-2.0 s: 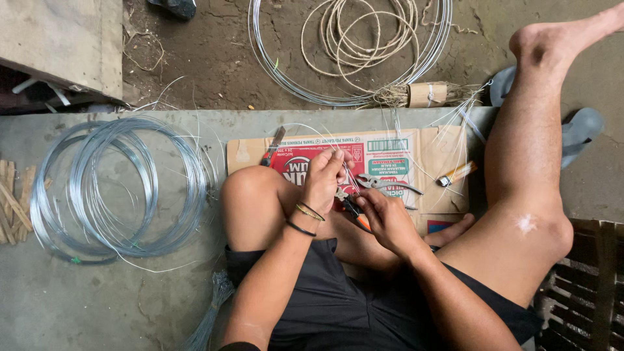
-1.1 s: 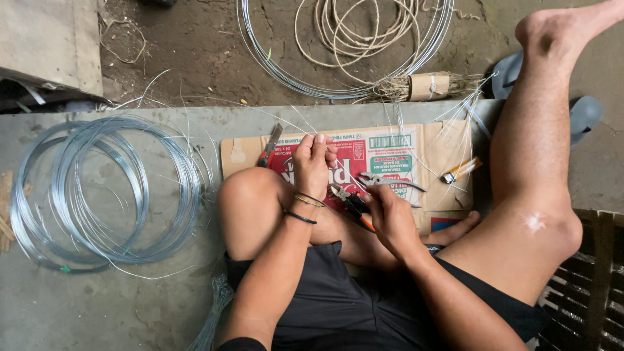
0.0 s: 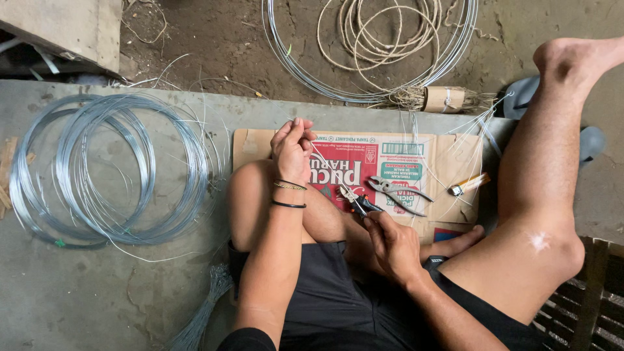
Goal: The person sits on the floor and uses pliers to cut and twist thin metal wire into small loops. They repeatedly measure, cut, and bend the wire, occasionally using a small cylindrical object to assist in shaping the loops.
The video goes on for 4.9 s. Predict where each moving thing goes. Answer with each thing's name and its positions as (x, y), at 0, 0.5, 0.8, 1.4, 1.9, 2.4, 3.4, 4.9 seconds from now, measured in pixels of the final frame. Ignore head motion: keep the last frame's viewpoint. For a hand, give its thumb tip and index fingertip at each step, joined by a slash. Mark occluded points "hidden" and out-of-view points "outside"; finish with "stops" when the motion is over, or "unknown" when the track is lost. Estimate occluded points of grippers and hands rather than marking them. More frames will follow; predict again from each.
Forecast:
orange-and-black cutting pliers: (362, 205) (362, 205) (361, 203) (361, 203) (362, 203) (362, 203) (352, 208) (342, 260)
long thin wire strand: (297, 124) (292, 123) (292, 122) (298, 115) (307, 116) (310, 119) (302, 211) (298, 304)
second thin wire strand: (304, 137) (299, 135) (299, 135) (304, 129) (312, 126) (314, 129) (301, 219) (295, 309)
left hand: (297, 120)/(307, 126) (291, 117)/(302, 125) (288, 119)/(298, 124) (299, 112)/(309, 118) (308, 122)/(314, 114) (314, 123)/(318, 120) (317, 160)/(326, 168) (313, 265)/(321, 276)
right hand: (368, 223)/(370, 217) (361, 226)/(364, 222) (368, 220)/(370, 215) (372, 218)/(373, 217) (367, 220)/(369, 218) (361, 224)/(363, 222) (360, 227)/(366, 197) (341, 275)/(331, 246)

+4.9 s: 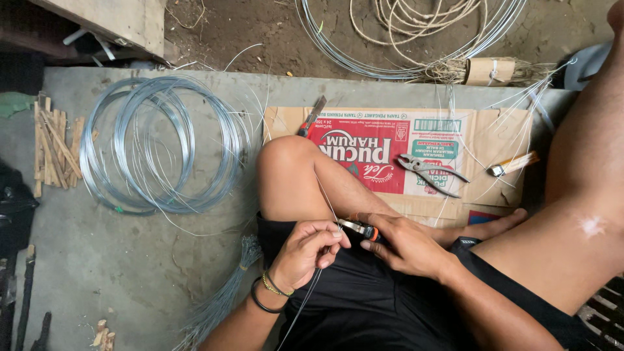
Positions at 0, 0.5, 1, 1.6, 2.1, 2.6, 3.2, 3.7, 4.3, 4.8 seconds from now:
orange-and-black cutting pliers: (366, 231) (361, 236) (347, 242) (345, 254) (338, 261) (349, 236) (406, 186) (396, 186) (400, 187) (393, 196)
long thin wire strand: (320, 268) (318, 275) (308, 288) (297, 301) (299, 304) (305, 300) (200, 95) stops
second thin wire strand: (316, 271) (315, 278) (306, 291) (294, 303) (296, 308) (302, 304) hidden hidden hidden hidden
left hand: (336, 234)/(343, 244) (334, 241)/(340, 252) (323, 248)/(330, 257) (316, 259)/(319, 269) (314, 267)/(318, 275) (321, 259)/(324, 267) (321, 105)/(326, 104) (458, 187)/(464, 173) (210, 140)/(210, 135) (122, 146)/(109, 140)
right hand: (363, 245)/(355, 217) (361, 251)/(351, 222) (351, 258)/(340, 228) (347, 282)/(331, 257) (329, 290)/(333, 271) (336, 259)/(337, 249) (402, 198)/(412, 174) (407, 200)/(411, 182) (399, 212)/(399, 182) (395, 209)/(396, 183)

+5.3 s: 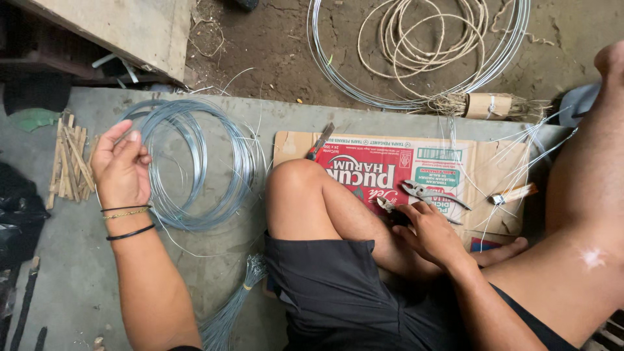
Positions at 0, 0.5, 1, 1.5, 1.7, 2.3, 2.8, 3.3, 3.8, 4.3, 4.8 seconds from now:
long thin wire strand: (180, 120) (202, 130) (28, 206) (13, 235) (131, 180) (233, 216) (235, 207) (241, 211) (315, 290) (378, 269) (405, 287)
second thin wire strand: hidden hidden hidden hidden hidden (226, 205) (230, 219) (221, 218) (260, 141) (216, 143) hidden
left hand: (137, 134)/(129, 123) (152, 187)/(148, 175) (36, 229)/(22, 208) (47, 266)/(35, 247) (79, 244)/(69, 222) (245, 252)/(235, 224) (233, 239)/(238, 228) (223, 229)/(228, 224) (271, 150)/(267, 149) (228, 151)/(221, 150) (336, 164)/(335, 149)
right hand: (397, 229)/(399, 205) (395, 229)/(397, 206) (332, 203)/(330, 191) (240, 212)/(245, 196) (243, 196)/(237, 196) (255, 189)/(246, 187) (262, 201)/(273, 173) (261, 201)/(260, 209) (339, 263)/(340, 274) (482, 250)/(455, 235) (473, 236)/(453, 237)

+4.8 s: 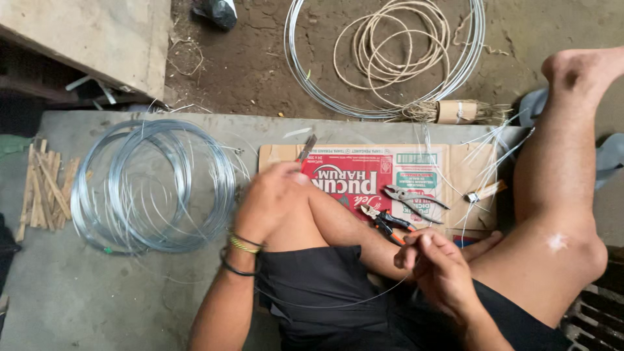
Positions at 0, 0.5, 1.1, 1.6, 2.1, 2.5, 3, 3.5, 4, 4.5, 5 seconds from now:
long thin wire strand: (375, 295) (435, 300) (463, 268) (459, 262) (458, 268) (458, 277) (440, 275) (410, 265) (407, 266) (403, 263) (402, 264)
short looped wire piece: (429, 146) (429, 146) (429, 146) (441, 145) (463, 159) (404, 155) (353, 142) (403, 170) (415, 180) stops
left hand: (296, 185)/(294, 171) (482, 259)/(479, 269) (417, 131)/(413, 121) (445, 134)/(438, 128) (473, 150)/(472, 138) (405, 140)/(394, 119) (348, 118)/(346, 104) (401, 166)/(404, 148) (409, 178)/(410, 158) (406, 174)/(405, 155) (408, 177)/(406, 164)
right hand: (428, 238)/(411, 241) (501, 241)/(524, 219) (468, 191)/(462, 190) (462, 186)/(456, 185) (472, 189)/(467, 183) (472, 200)/(474, 190) (456, 198)/(462, 185) (437, 180)/(446, 173) (428, 178)/(427, 163) (436, 174)/(443, 164) (423, 174)/(425, 163)

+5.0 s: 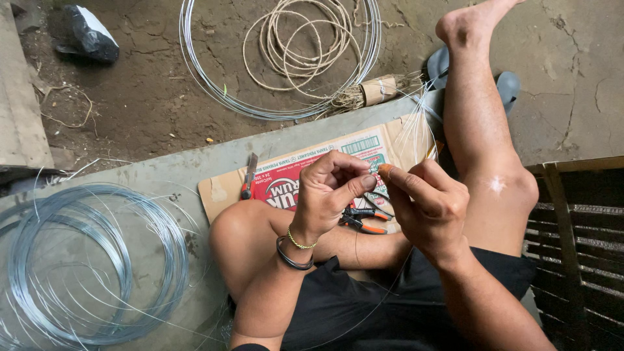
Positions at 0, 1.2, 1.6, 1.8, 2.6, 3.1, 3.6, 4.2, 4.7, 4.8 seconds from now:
long thin wire strand: (398, 276) (374, 272) (379, 267) (391, 261) (396, 266) (379, 274) (394, 270) (377, 275) (391, 271) (392, 270)
short looped wire piece: (373, 176) (369, 172) (374, 172) (372, 172) (369, 183) (364, 175) (373, 187) (365, 176) (363, 194) (363, 189)
left hand: (370, 180)/(364, 168) (363, 176)/(354, 177) (366, 180)/(368, 171) (367, 180)/(364, 156) (371, 190)/(373, 177) (370, 181)/(368, 180) (369, 193)/(368, 185) (363, 177)/(362, 176) (365, 203)/(364, 193) (365, 195)/(361, 189)
right hand: (385, 175)/(386, 165) (369, 181)/(375, 176) (385, 174)/(386, 173) (384, 178)/(386, 178) (386, 188)/(388, 188) (379, 183)/(386, 182) (387, 184)/(390, 187) (371, 185)/(376, 183) (379, 198)/(380, 198) (376, 192)/(377, 194)

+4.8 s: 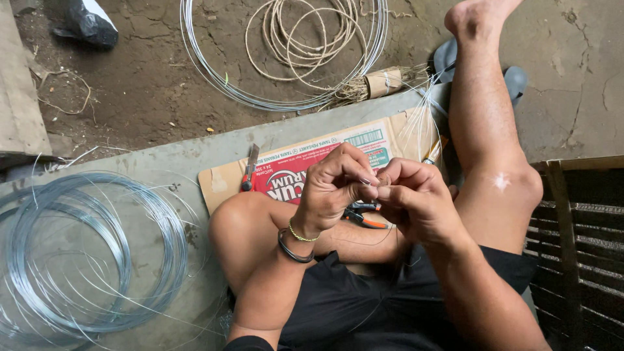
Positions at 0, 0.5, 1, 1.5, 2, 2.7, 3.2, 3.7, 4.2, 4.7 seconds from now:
long thin wire strand: (398, 268) (398, 268) (394, 274) (391, 273) (378, 273) (405, 256) (396, 269) (387, 268) (355, 271) (354, 267)
short looped wire piece: (371, 185) (376, 183) (372, 194) (371, 195) (371, 182) (359, 155) (374, 156) (359, 157) (396, 180) (390, 162)
left hand: (373, 191)/(369, 185) (367, 193)/(370, 182) (369, 203)/(367, 192) (370, 206)/(368, 195) (375, 185)/(367, 183) (357, 160)/(360, 149) (372, 162)/(374, 156) (360, 158)/(360, 159) (395, 192)/(394, 179) (383, 169)/(387, 172)
right hand: (384, 189)/(384, 190) (390, 185)/(391, 185) (383, 199)/(377, 199) (381, 200)/(376, 201) (377, 186)/(382, 190) (368, 160)/(369, 160) (386, 161)/(384, 174) (351, 193)/(344, 213) (402, 189)/(401, 176) (402, 153)/(396, 151)

